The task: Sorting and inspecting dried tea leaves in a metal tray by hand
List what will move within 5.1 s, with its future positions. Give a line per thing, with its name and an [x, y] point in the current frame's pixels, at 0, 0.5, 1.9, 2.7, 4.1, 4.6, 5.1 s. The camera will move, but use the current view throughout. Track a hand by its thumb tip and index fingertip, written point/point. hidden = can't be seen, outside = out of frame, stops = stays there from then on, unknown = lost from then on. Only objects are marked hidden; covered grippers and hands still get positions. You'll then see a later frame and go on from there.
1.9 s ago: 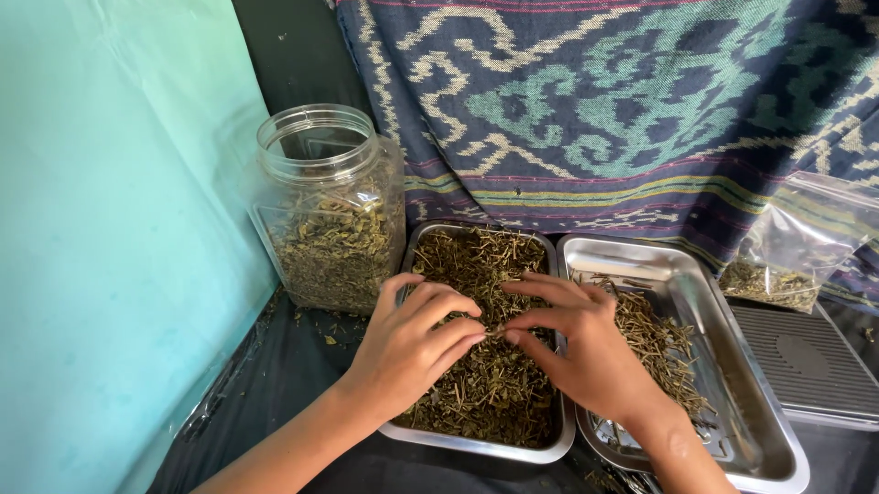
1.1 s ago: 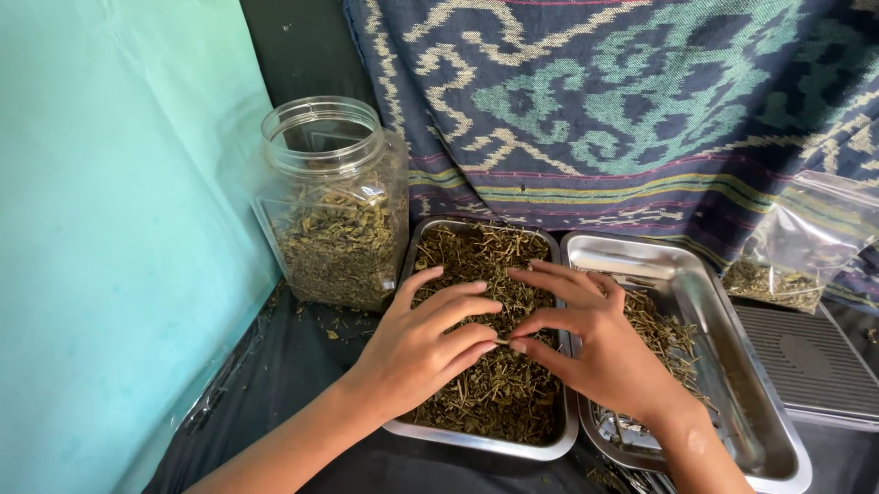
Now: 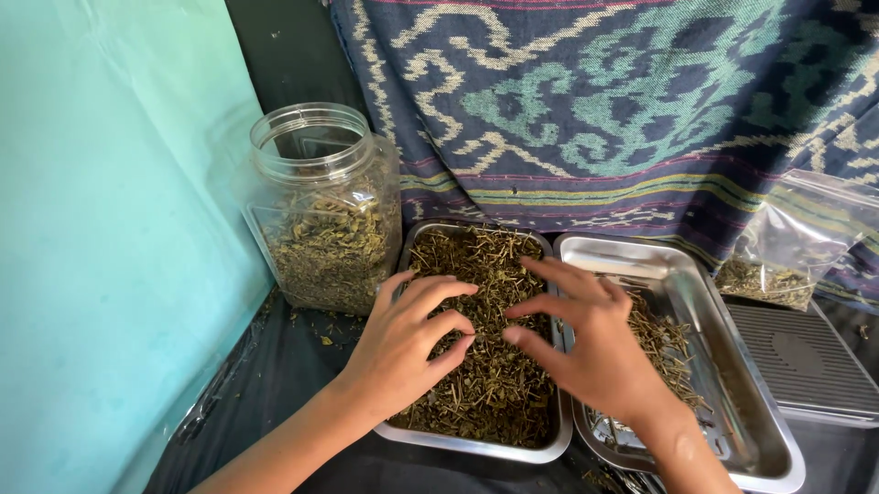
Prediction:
thin dried tea stem: hidden [488, 336] [592, 277] hidden hidden hidden hidden
right hand: [507, 337]/[505, 319] [503, 339]/[497, 336] [593, 287]/[596, 282] [539, 318]/[528, 290] [497, 359]/[503, 348] [515, 373]/[531, 327] [511, 358]/[504, 324]

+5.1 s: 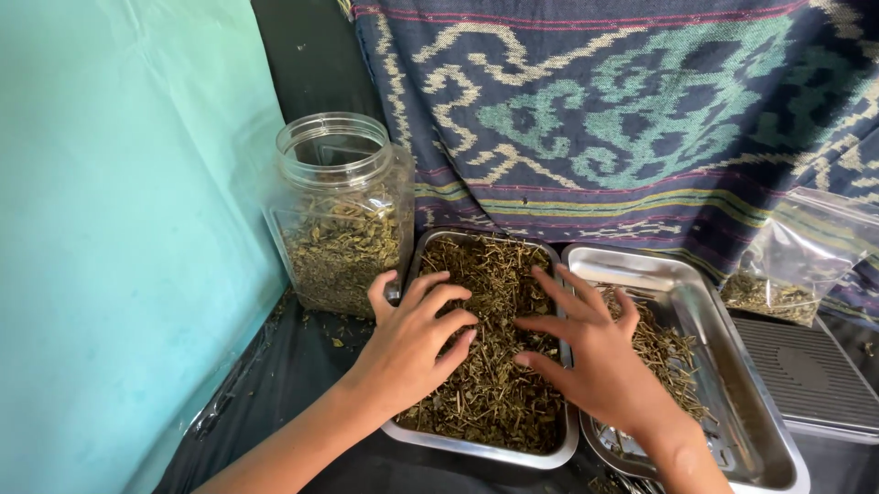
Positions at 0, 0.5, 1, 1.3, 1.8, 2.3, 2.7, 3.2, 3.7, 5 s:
thin dried tea stem: hidden hidden hidden hidden hidden [520, 345] [500, 352] [581, 314] hidden hidden
left hand: [473, 334]/[473, 328] [468, 330]/[467, 329] [488, 351]/[481, 351] [488, 343]/[486, 340] [480, 335]/[480, 331] [482, 340]/[482, 336] [494, 355]/[489, 353] [479, 338]/[477, 338] [481, 338]/[476, 340] [481, 345]/[477, 343]
right hand: [517, 363]/[510, 329] [479, 388]/[502, 382] [497, 367]/[501, 364] [499, 359]/[498, 353] [605, 329]/[599, 329] [525, 353]/[520, 354] [503, 360]/[503, 358] [584, 323]/[582, 318] [507, 380]/[507, 370] [533, 342]/[527, 342]

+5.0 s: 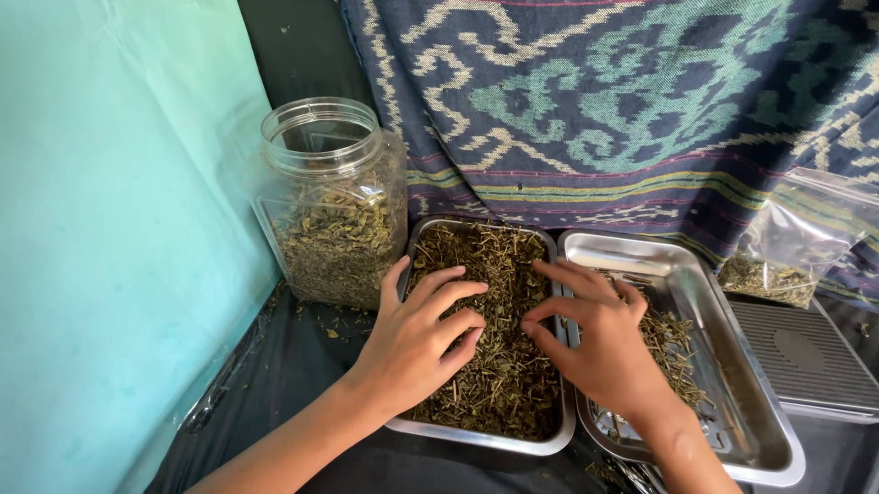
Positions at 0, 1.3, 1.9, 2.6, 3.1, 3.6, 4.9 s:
left hand: [479, 334]/[475, 333] [509, 361]/[500, 336] [392, 195]/[385, 203] [476, 303]/[470, 307] [466, 322]/[457, 338] [477, 323]/[468, 331] [332, 156]/[332, 143]
right hand: [531, 330]/[526, 330] [511, 348]/[504, 348] [519, 327]/[512, 324] [534, 317]/[529, 310] [523, 333]/[507, 294] [516, 341]/[513, 339] [525, 338]/[514, 333]

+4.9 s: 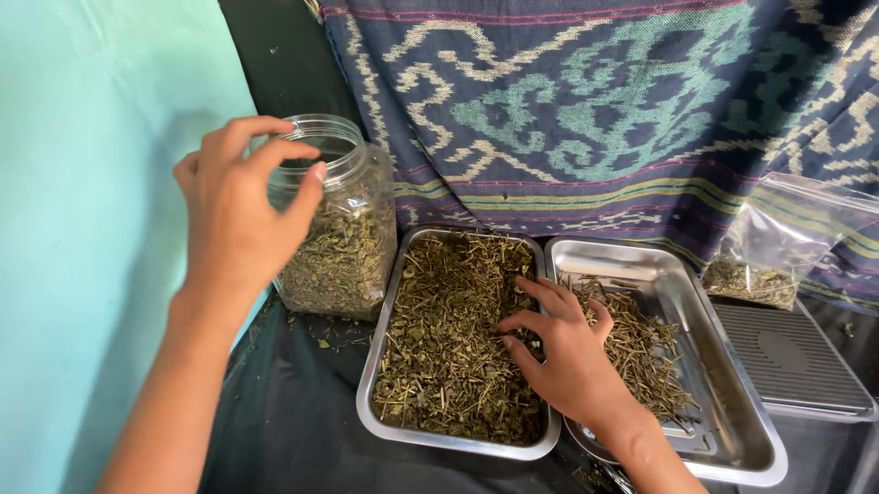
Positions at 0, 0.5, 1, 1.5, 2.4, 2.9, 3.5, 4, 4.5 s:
thin dried tea stem: hidden hidden hidden hidden [486, 359] [560, 296] hidden hidden hidden
left hand: [315, 171]/[315, 158] [450, 344]/[432, 346] [450, 332]/[443, 333] [453, 333]/[444, 337] [479, 355]/[474, 352] [466, 359]/[453, 355] [463, 337]/[467, 335] [455, 327]/[457, 326] [457, 330]/[457, 332]
right hand: [509, 343]/[499, 338] [480, 380]/[490, 375] [487, 358]/[490, 344] [502, 345]/[483, 327] [488, 358]/[491, 359] [558, 303]/[562, 302] [513, 333]/[514, 328] [508, 338]/[504, 305] [498, 341]/[496, 333]

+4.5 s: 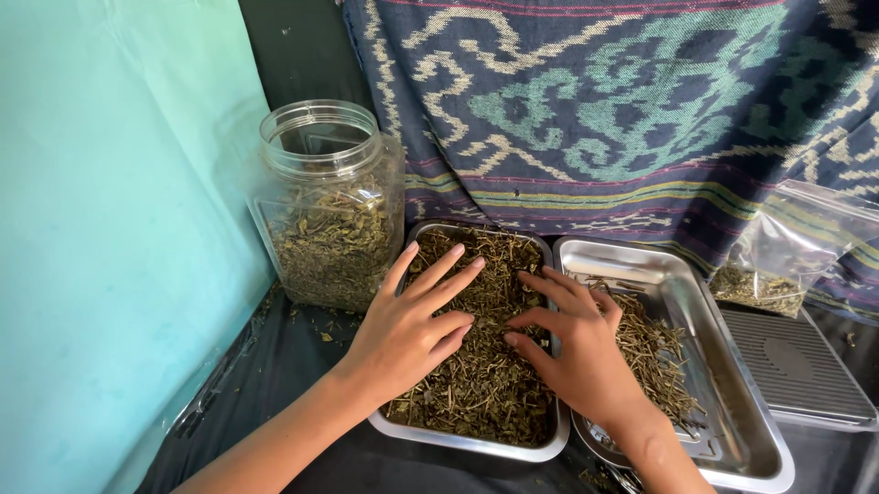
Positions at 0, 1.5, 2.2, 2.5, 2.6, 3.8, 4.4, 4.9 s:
thin dried tea stem: hidden hidden hidden hidden hidden [476, 356] [490, 337] hidden
left hand: [468, 328]/[468, 330] [318, 130]/[308, 139] [459, 319]/[461, 311] [458, 325]/[459, 324] [460, 327]/[461, 324] [454, 319]/[457, 315] [473, 337]/[472, 334] [462, 313]/[464, 308]
right hand: [508, 340]/[507, 333] [531, 315]/[524, 311] [509, 351]/[515, 355] [526, 346]/[514, 334] [515, 368]/[516, 342] [480, 365]/[478, 358] [503, 342]/[498, 326] [602, 315]/[601, 315]

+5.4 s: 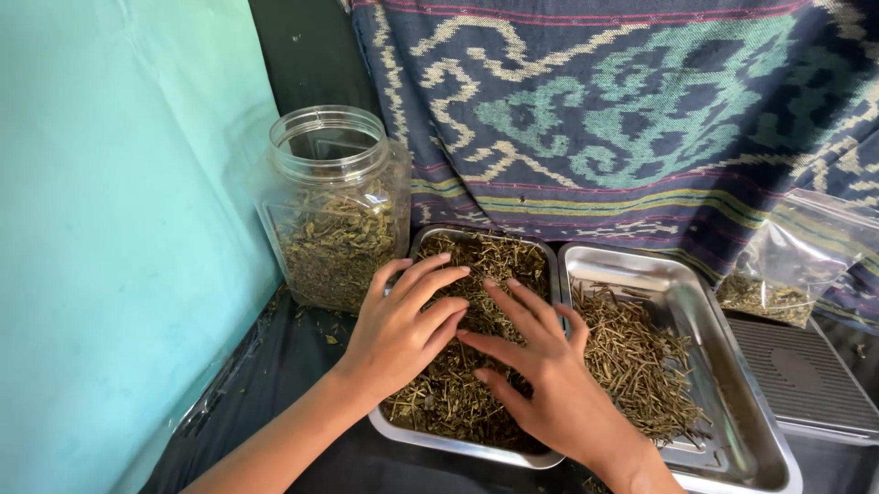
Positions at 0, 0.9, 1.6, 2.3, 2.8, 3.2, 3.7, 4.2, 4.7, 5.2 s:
left hand: [460, 312]/[462, 306] [481, 348]/[480, 344] [475, 358]/[466, 356] [464, 318]/[462, 318] [463, 318]/[460, 319] [464, 320]/[460, 321] [472, 335]/[461, 342] [468, 323]/[464, 320] [470, 327]/[466, 322] [485, 354]/[491, 334]
right hand: [483, 378]/[459, 338] [504, 355]/[518, 349] [581, 330]/[596, 340] [570, 325]/[565, 322] [599, 317]/[596, 312] [505, 363]/[494, 361] [522, 342]/[512, 324] [513, 343]/[510, 334] [507, 359]/[510, 355] [501, 357]/[498, 350]

